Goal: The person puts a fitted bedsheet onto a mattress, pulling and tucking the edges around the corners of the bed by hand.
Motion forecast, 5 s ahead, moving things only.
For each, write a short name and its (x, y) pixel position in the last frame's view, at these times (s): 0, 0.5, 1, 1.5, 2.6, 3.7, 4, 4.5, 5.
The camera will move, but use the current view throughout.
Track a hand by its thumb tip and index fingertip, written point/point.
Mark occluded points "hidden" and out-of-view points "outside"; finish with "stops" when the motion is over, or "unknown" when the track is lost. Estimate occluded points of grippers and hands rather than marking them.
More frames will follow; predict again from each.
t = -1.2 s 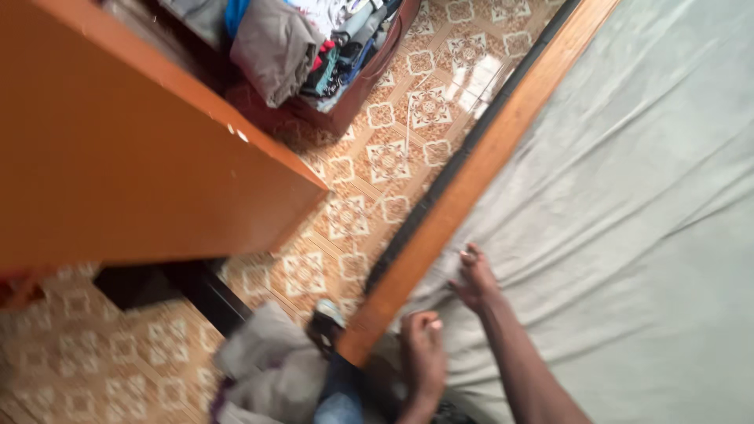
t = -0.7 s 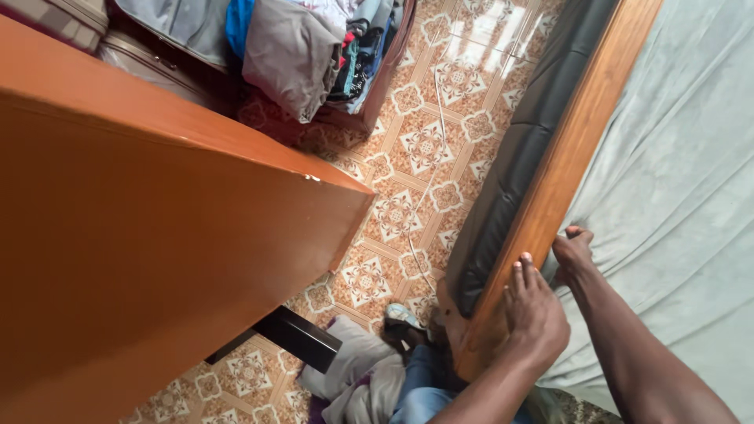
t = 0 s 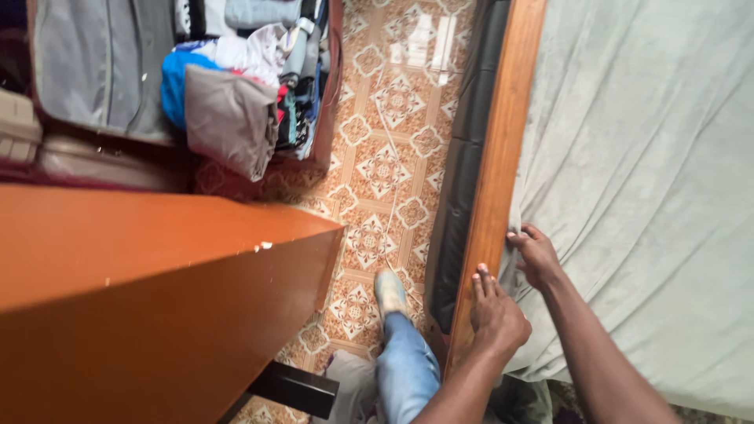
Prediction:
light grey fitted bedsheet: (648, 194) (690, 109) (704, 54) outside outside outside outside outside outside
left hand: (519, 314)/(488, 275) (497, 287)/(482, 265) (489, 59)/(481, 78) outside outside outside outside outside outside
right hand: (509, 235)/(509, 229) (521, 150)/(516, 153) (523, 106)/(517, 109) (540, 22)/(523, 47) outside outside outside outside outside

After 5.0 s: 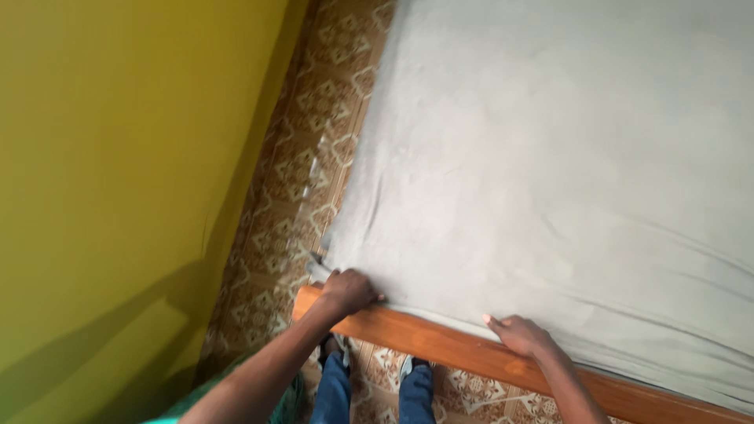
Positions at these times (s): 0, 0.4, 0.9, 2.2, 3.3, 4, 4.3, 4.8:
light grey fitted bedsheet: (560, 171) (618, 184) (634, 221) outside (739, 264) outside outside outside
left hand: (383, 298)/(366, 301) (396, 299)/(370, 318) (550, 354)/(532, 348) outside outside outside outside outside
right hand: (486, 318)/(500, 332) (560, 349)/(566, 359) (599, 379)/(596, 367) outside outside outside outside outside

